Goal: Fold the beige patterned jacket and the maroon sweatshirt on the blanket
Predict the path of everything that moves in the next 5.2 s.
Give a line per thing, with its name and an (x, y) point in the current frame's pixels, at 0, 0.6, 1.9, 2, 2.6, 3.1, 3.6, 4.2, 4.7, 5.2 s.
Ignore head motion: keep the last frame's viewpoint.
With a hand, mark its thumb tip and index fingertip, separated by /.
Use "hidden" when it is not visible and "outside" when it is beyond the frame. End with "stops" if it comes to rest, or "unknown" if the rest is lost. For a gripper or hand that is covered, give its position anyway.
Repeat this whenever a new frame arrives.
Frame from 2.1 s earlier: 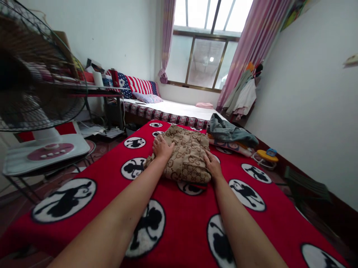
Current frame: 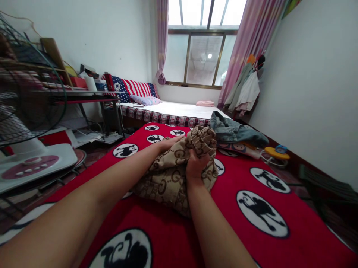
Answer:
beige patterned jacket: (176, 171) (179, 169) (178, 170) (178, 171) (178, 166) (178, 166) (177, 168) (177, 167) (170, 163) (171, 159)
right hand: (192, 147)/(194, 143) (169, 155)/(165, 156) (187, 157)/(188, 154) (197, 155)/(196, 151) (208, 162)/(207, 154) (210, 155)/(210, 153) (182, 163)/(181, 156) (185, 165)/(183, 160) (167, 206)/(163, 172) (172, 188)/(167, 173)

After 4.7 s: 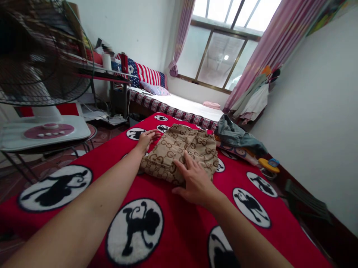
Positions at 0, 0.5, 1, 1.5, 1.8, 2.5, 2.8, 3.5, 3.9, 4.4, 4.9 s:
beige patterned jacket: (180, 153) (182, 150) (194, 105) (208, 146) (217, 169) (216, 168) (221, 171) (226, 170) (225, 172) stops
left hand: (157, 134)/(158, 132) (157, 136)/(158, 133) (156, 133)/(156, 131) (156, 135)/(157, 132) (160, 138)/(161, 135) (170, 136)/(171, 139) (201, 151)/(195, 150) (187, 163)/(198, 161) (179, 156)/(180, 157) (175, 161)/(177, 161) (198, 143)/(196, 142)
right hand: (176, 188)/(176, 160) (181, 174)/(178, 161) (228, 89)/(226, 94) unknown

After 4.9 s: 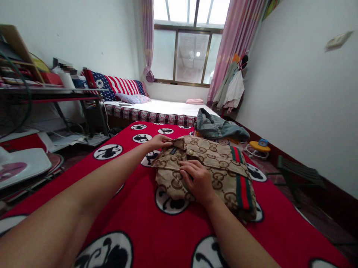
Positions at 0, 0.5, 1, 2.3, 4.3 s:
beige patterned jacket: (206, 171) (202, 168) (202, 169) (199, 171) (213, 121)
left hand: (174, 145)/(173, 144) (179, 134)/(176, 139) (184, 130)/(183, 129) (190, 159)/(192, 154) (142, 147)/(138, 143)
right hand: (182, 171)/(178, 170) (183, 170)/(179, 170) (183, 170)/(180, 170) (226, 163)/(235, 165) (227, 115)/(231, 113)

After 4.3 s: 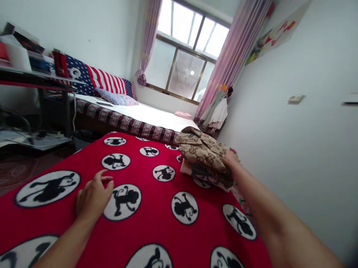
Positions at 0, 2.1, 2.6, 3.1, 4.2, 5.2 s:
beige patterned jacket: (205, 151) hidden (205, 154) (135, 144) (49, 169) (49, 169)
maroon sweatshirt: hidden hidden hidden (187, 137) (153, 168) (167, 232)
blue denim jacket: (208, 172) hidden (203, 175) (151, 137) (63, 151) (64, 153)
pink smiley-face shirt: (193, 171) hidden (185, 171) (176, 142) (107, 153) (135, 163)
left hand: (111, 180)/(107, 171) (115, 181)/(117, 179) (116, 180)/(118, 178) (88, 169)/(84, 161) (114, 165)/(110, 167) (116, 167)/(104, 163)

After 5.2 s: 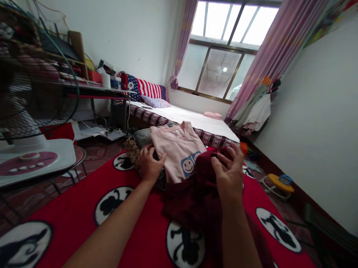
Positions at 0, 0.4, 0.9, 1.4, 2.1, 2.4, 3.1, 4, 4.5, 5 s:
beige patterned jacket: (131, 149) (131, 146) (133, 147) (153, 170) (158, 168) (162, 157) (159, 163) (148, 165) stops
maroon sweatshirt: (204, 201) (223, 212) (223, 212) (223, 212) (223, 212) (223, 212) (223, 212) (222, 224) (220, 220) (218, 221)
blue denim jacket: (143, 138) (144, 138) (145, 134) (168, 161) (179, 163) (179, 152) (174, 156) (164, 160) stops
pink smiley-face shirt: (179, 151) (180, 150) (181, 151) (167, 141) (173, 141) (174, 135) (168, 137) (166, 140) stops
left hand: (164, 154)/(157, 150) (166, 155)/(154, 148) (164, 150)/(159, 145) (144, 137)/(137, 133) (155, 161)/(164, 158) (161, 150)/(167, 147) (146, 159)/(155, 154) (163, 197)/(169, 186) stops
right hand: (212, 159)/(230, 146) (183, 173)/(193, 166) (197, 170)/(197, 167) (201, 170)/(201, 168) (199, 170)/(195, 168) (198, 170)/(193, 170) (198, 170)/(192, 170) (179, 209)/(176, 205) (167, 224)/(164, 216) (167, 218)/(163, 216)

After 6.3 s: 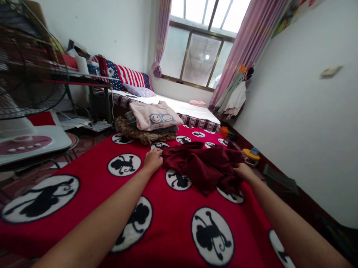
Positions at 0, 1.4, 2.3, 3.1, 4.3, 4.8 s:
maroon sweatshirt: (204, 164) (202, 167) (182, 188) (199, 157) (187, 186) (180, 186)

